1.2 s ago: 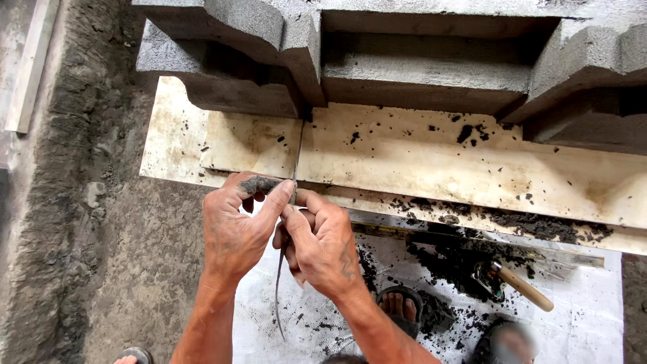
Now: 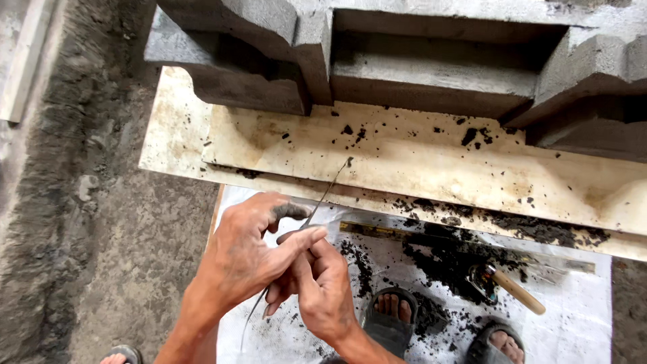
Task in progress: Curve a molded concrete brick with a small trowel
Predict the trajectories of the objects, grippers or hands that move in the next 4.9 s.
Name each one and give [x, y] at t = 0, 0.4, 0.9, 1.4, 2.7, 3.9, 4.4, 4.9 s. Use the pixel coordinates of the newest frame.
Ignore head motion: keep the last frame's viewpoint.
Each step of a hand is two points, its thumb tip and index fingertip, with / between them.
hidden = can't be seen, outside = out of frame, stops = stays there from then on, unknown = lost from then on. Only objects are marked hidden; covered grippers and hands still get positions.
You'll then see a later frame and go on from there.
small thin metal trowel: [297, 236] [319, 289] [493, 178] [456, 171] [361, 310] [442, 295] [537, 203] [436, 158]
left hand: [317, 231]/[306, 224] [341, 270]/[326, 287] [403, 312]/[420, 319] [391, 324]/[408, 338] [358, 294]/[377, 312] [350, 275]/[372, 255] [357, 325]/[382, 323] unknown
right hand: [291, 249]/[277, 254] [309, 363]/[295, 307] [486, 195]/[489, 171] [447, 181]/[450, 164] [388, 78]/outside [441, 306]/[427, 281] [519, 217]/[523, 202] [433, 174]/[437, 163]

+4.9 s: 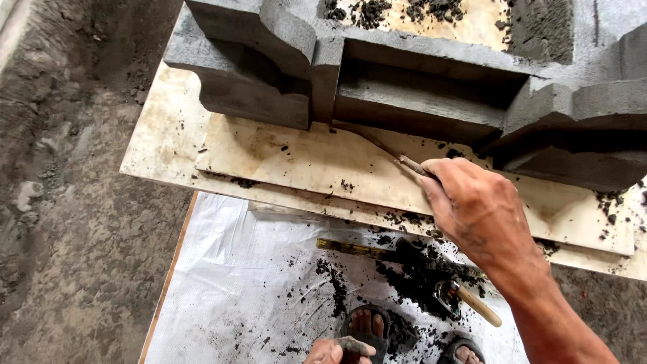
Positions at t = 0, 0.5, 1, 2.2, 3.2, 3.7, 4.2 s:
small thin metal trowel: [426, 174] [578, 287] outside outside outside outside [585, 255]
right hand: [423, 188]/[426, 178] [567, 295]/[571, 284] [637, 341]/[642, 322] outside outside outside [568, 256]/[573, 258]

